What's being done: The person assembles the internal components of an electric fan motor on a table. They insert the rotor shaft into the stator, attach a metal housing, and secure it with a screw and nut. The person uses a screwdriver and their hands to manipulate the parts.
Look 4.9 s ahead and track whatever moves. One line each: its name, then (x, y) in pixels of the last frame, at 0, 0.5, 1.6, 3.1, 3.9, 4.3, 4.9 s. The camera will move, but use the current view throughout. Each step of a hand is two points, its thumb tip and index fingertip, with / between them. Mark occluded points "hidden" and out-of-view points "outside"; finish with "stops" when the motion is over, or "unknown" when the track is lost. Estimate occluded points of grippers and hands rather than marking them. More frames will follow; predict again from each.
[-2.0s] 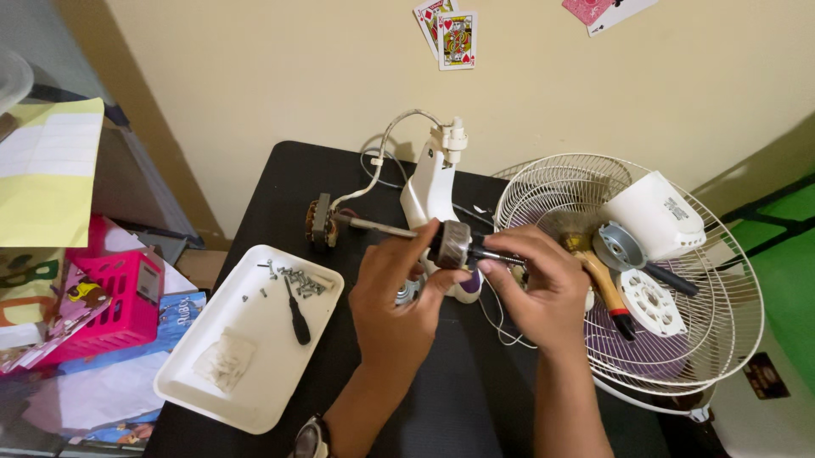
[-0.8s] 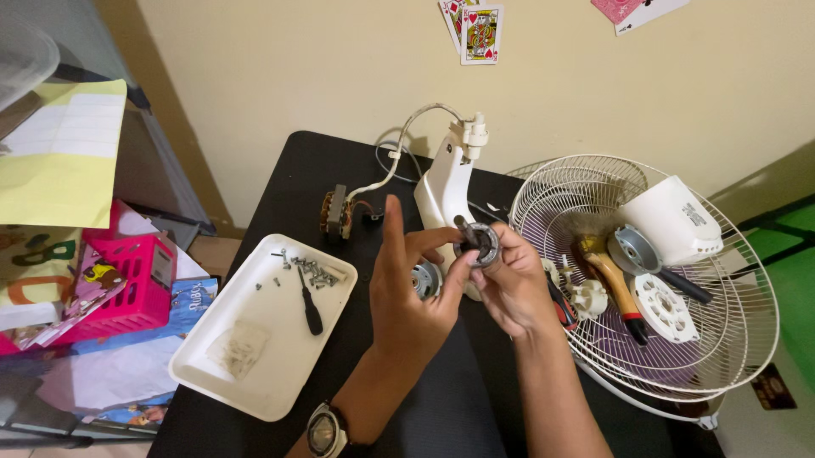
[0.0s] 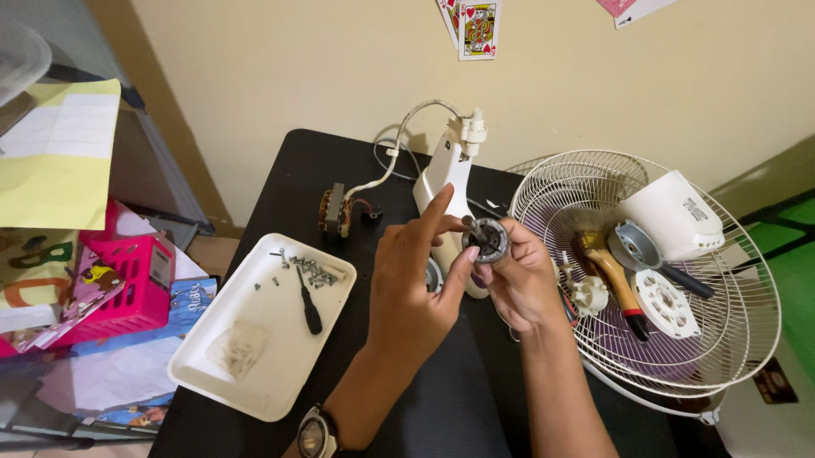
metal rotor with shaft: (488, 239) (487, 237) (477, 234) (481, 230) (479, 231) (458, 246) (450, 263)
left hand: (472, 254)/(445, 187) (477, 253)/(461, 235) (453, 252)/(464, 230) (366, 280)/(365, 268) (415, 251)/(412, 242) (435, 251)/(435, 235) (445, 251)/(438, 233)
right hand: (490, 245)/(488, 239) (495, 240)/(492, 234) (485, 243)/(487, 240) (498, 237)/(497, 232) (499, 235)/(496, 233) (480, 245)/(477, 243) (463, 260)/(464, 250)

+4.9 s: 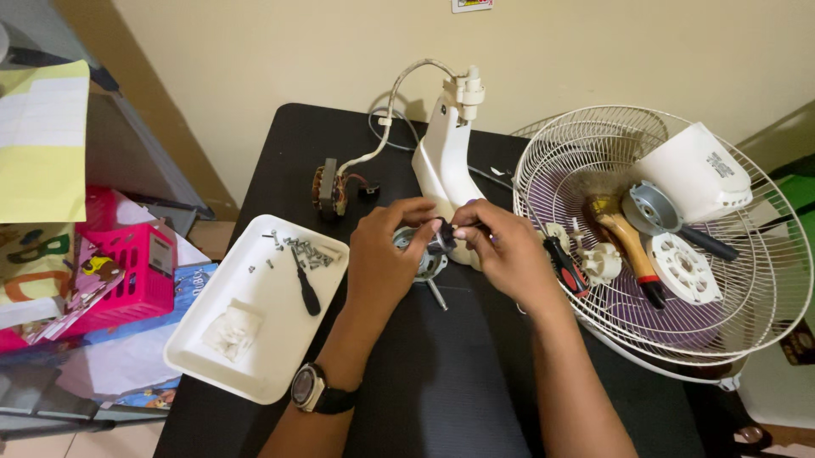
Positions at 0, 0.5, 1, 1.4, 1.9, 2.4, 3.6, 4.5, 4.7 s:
metal rotor with shaft: (444, 235) (446, 237) (442, 234) (448, 228) (436, 218) (440, 220) (452, 239) stops
small black plastic shaft spacer: hidden hidden (454, 231) (460, 225) (448, 214) (451, 216) (465, 238) stops
left hand: (439, 223)/(431, 204) (444, 227)/(436, 210) (458, 256)/(441, 204) (460, 254)/(444, 207) (443, 240)/(430, 198) (453, 243)/(436, 200) (458, 264)/(451, 220) (464, 264)/(460, 217) (463, 261)/(460, 215)
right hand: (458, 232)/(459, 221) (457, 229)/(456, 220) (465, 225)/(466, 219) (470, 221)/(472, 217) (517, 199)/(518, 193) (501, 205)/(510, 200) (514, 243)/(517, 225) (486, 255)/(486, 233) (485, 252)/(486, 232)

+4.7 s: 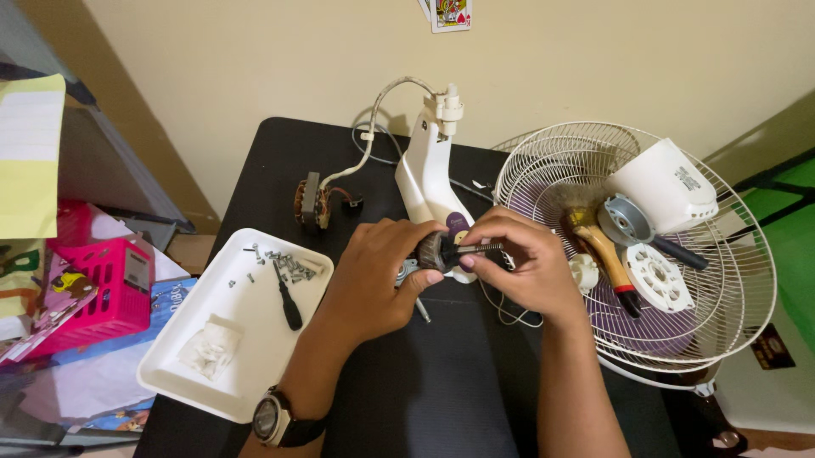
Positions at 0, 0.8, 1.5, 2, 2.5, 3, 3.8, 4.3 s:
metal rotor with shaft: (434, 251) (435, 250) (444, 247) (438, 252) (433, 241) (434, 241) (426, 234) (426, 236)
small black plastic shaft spacer: (450, 251) (452, 251) (458, 248) (452, 252) (450, 241) (453, 241) (497, 228) (535, 216)
left hand: (442, 274)/(438, 228) (443, 272)/(440, 221) (434, 255)/(448, 213) (430, 270)/(444, 218) (446, 265)/(437, 210) (442, 268)/(437, 210) (436, 259)/(427, 204) (439, 262)/(426, 205)
right hand: (464, 264)/(464, 244) (464, 262)/(466, 242) (468, 260)/(470, 238) (463, 263)/(463, 247) (463, 260)/(468, 225) (463, 256)/(465, 231) (502, 235)/(508, 218) (543, 223)/(543, 207)

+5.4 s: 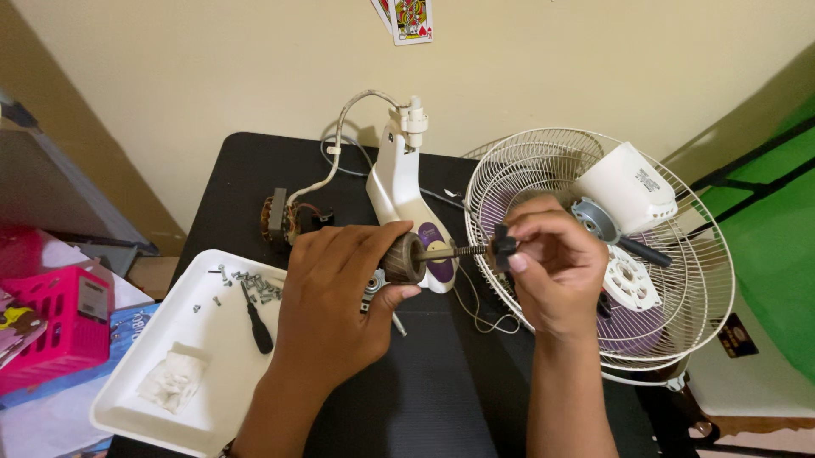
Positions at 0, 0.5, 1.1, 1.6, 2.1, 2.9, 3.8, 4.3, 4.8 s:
metal rotor with shaft: (404, 258) (403, 255) (404, 257) (413, 256) (416, 257) (408, 252) (413, 250) (406, 246) (429, 233)
small black plastic shaft spacer: (503, 248) (496, 246) (458, 250) (431, 255) (433, 254) (426, 250) (428, 246) (427, 241) (445, 232)
left hand: (420, 285)/(401, 225) (419, 281)/(400, 223) (416, 283)/(405, 225) (415, 281)/(411, 224) (400, 265)/(412, 222) (415, 281)/(402, 221) (412, 285)/(401, 225) (376, 258)/(374, 227) (345, 245)/(317, 207)
right hand: (509, 253)/(515, 235) (500, 254)/(510, 234) (465, 263)/(472, 240) (441, 270)/(444, 246) (437, 268)/(442, 246) (440, 264)/(443, 242) (439, 244)/(435, 240) (436, 236)/(429, 238) (455, 226)/(449, 231)

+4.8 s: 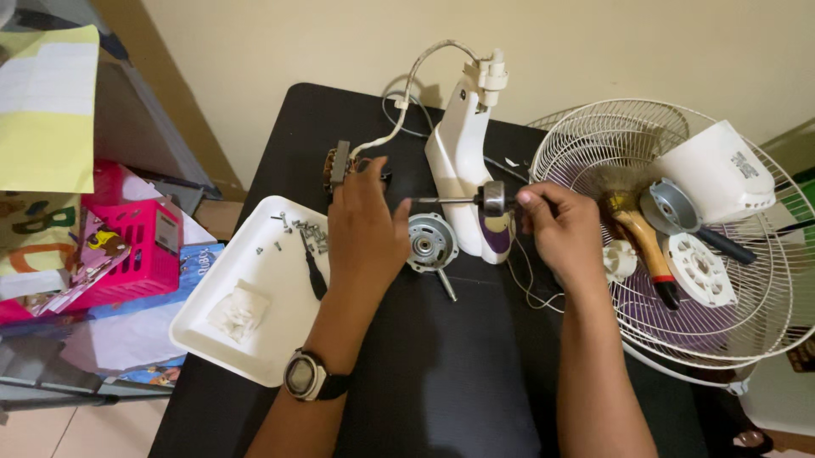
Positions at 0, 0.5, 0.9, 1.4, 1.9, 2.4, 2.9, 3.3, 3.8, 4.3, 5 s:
metal rotor with shaft: (493, 198) (504, 202) (508, 201) (500, 193) (488, 188) (494, 183) (483, 191) (485, 187) (488, 190) (535, 181) (516, 184)
round gray metal motor housing: (428, 242) (429, 244) (417, 216) (378, 179) (395, 166) (406, 168) (413, 170) (420, 170) (429, 172) (466, 170) (463, 178)
left hand: (408, 202)/(384, 159) (407, 236)/(394, 239) (398, 209)/(386, 208) (357, 169)/(346, 170) (384, 173)/(372, 174) (395, 179)/(385, 178) (401, 179)/(390, 183) (414, 183)/(401, 185) (421, 183)/(403, 184) (439, 192)/(427, 158) (462, 215)/(443, 154)
right hand: (523, 194)/(516, 199) (530, 196)/(523, 209) (535, 195)/(527, 209) (530, 189)/(519, 200) (518, 187)/(506, 200) (522, 186)/(512, 190) (508, 200)/(516, 193) (515, 194)/(521, 191) (516, 198)/(525, 189) (568, 178)/(554, 180) (548, 179)/(536, 184)

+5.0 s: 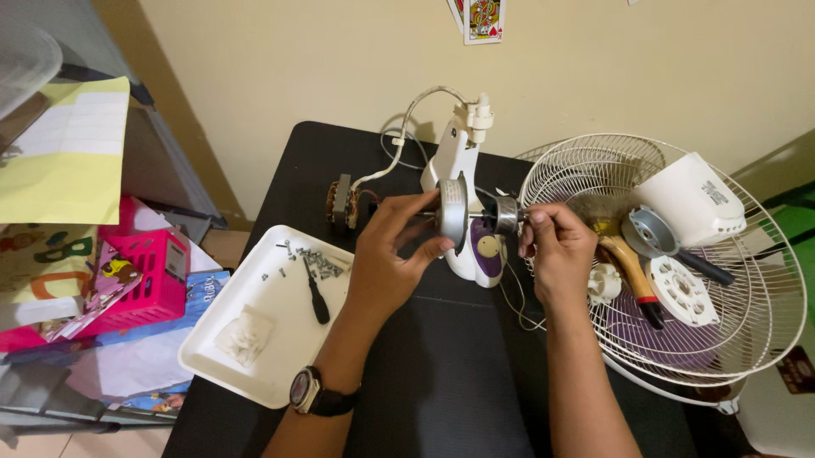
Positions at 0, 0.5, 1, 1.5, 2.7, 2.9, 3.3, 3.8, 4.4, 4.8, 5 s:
metal rotor with shaft: (506, 215) (500, 216) (496, 217) (486, 222) (470, 232) (468, 231) (474, 231) (475, 228) (486, 246) (485, 256) (478, 257)
round gray metal motor housing: (453, 212) (452, 213) (459, 215) (462, 222) (448, 231) (448, 230) (453, 232) (456, 229) (467, 246) (464, 255) (460, 254)
left hand: (455, 244)/(437, 190) (454, 247)/(437, 191) (465, 261)/(448, 194) (449, 253)/(437, 203) (424, 239)/(432, 229) (425, 240)/(433, 228) (436, 239)/(442, 227) (440, 236)/(441, 221) (430, 249)/(429, 231) (427, 247)/(427, 243) (423, 245)/(422, 245)
right hand: (534, 209)/(524, 214) (527, 210)/(516, 218) (522, 213)/(512, 218) (513, 214)/(503, 222) (502, 227)/(501, 227) (500, 227)/(499, 228) (502, 222)/(496, 230) (502, 221)/(495, 228) (509, 234)/(507, 258) (507, 243)/(499, 270) (501, 244)/(494, 276)

